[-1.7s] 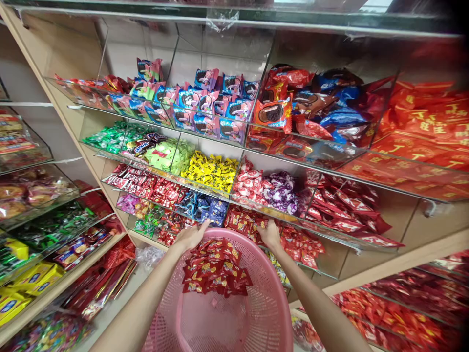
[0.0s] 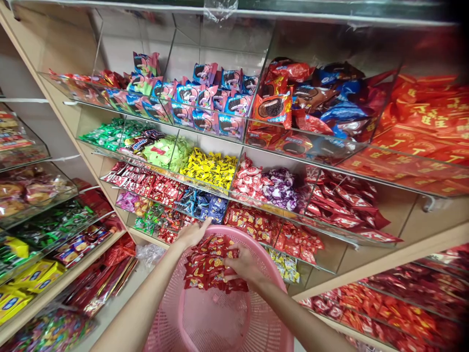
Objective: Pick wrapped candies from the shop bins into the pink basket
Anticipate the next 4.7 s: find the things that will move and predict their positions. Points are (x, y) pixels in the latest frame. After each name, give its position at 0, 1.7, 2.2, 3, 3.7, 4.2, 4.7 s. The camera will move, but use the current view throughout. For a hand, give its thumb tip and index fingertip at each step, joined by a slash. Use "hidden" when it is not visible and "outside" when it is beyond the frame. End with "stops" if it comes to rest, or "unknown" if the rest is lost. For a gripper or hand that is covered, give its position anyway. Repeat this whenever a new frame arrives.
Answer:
red wrapped candy: hidden hidden hidden hidden (259, 231) (247, 232) (232, 248)
right hand: (223, 260)/(229, 249) (251, 229)/(249, 228) (264, 231)/(260, 229) (261, 223)/(257, 221) (263, 227)/(262, 232) (256, 233)/(253, 235) (237, 247)/(239, 249)

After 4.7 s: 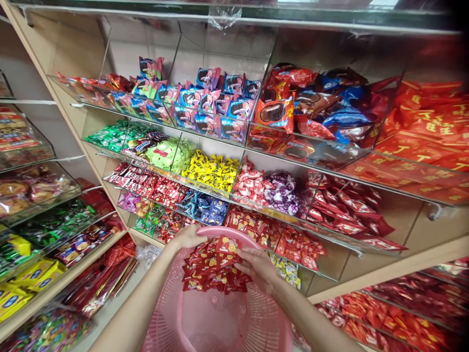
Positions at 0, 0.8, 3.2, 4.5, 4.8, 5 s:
red wrapped candy: hidden hidden hidden (261, 225) (237, 235) (212, 236)
left hand: (208, 238)/(206, 236) (209, 239)/(205, 237) (211, 240)/(201, 238) (212, 228)/(207, 231) unknown
right hand: (238, 251)/(239, 252) (242, 260)/(248, 264) (242, 225)/(246, 226) (261, 227)/(261, 220) (240, 239)/(235, 231) (219, 241)/(211, 235)

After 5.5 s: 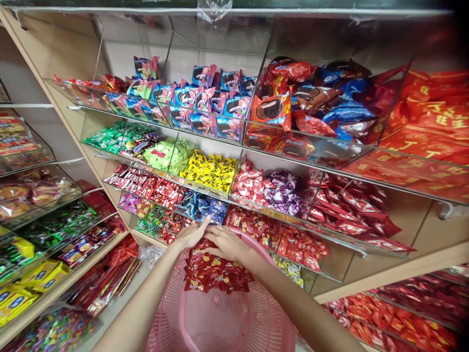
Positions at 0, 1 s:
red wrapped candy: (206, 243) (213, 235)
right hand: (208, 250)/(202, 237) (221, 235)/(214, 230)

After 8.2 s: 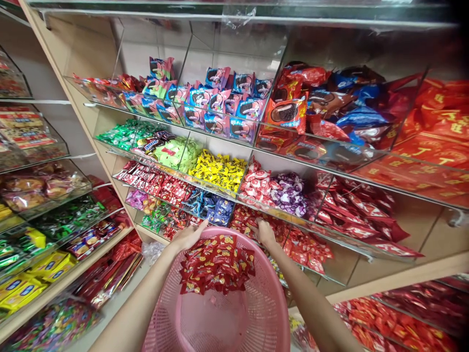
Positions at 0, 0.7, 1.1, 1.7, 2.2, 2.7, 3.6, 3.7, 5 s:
red wrapped candy: hidden (253, 246) (249, 257) hidden hidden hidden hidden hidden hidden
right hand: (252, 227)/(255, 225) (257, 251)/(265, 263) (254, 256)/(256, 266) (257, 237)/(256, 229) (258, 239)/(257, 227) (251, 223)/(251, 219) (239, 227)/(239, 223) (242, 221)/(244, 222) (249, 254)/(252, 245)

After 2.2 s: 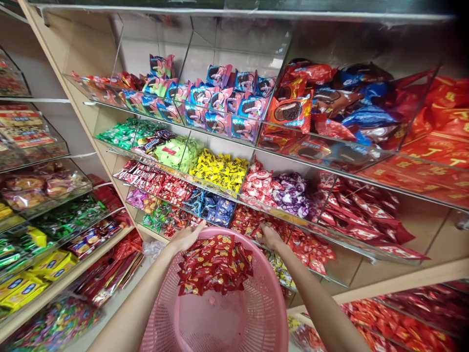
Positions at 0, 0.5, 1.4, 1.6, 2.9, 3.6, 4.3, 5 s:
red wrapped candy: hidden hidden hidden hidden (251, 248) (258, 248) (247, 257) (246, 256)
right hand: (259, 239)/(258, 227) (252, 224)/(253, 219) (240, 227)/(240, 223) (244, 221)/(245, 222) (250, 254)/(254, 246) (254, 253)/(261, 250) (249, 269)/(247, 261) (247, 270)/(245, 266)

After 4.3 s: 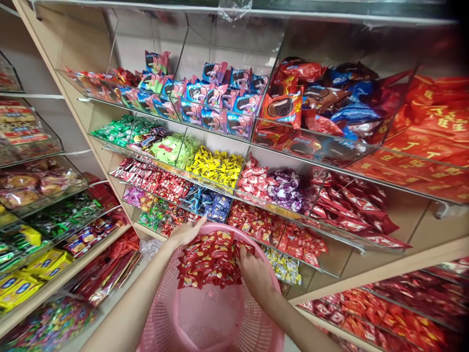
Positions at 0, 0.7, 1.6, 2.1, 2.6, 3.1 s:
red wrapped candy: hidden hidden hidden (251, 233) (250, 242) (244, 247)
right hand: (245, 262)/(243, 254) (242, 263)/(241, 260) (243, 232)/(246, 236) (248, 237)/(248, 233) (251, 242)/(250, 241) (246, 246)/(248, 247)

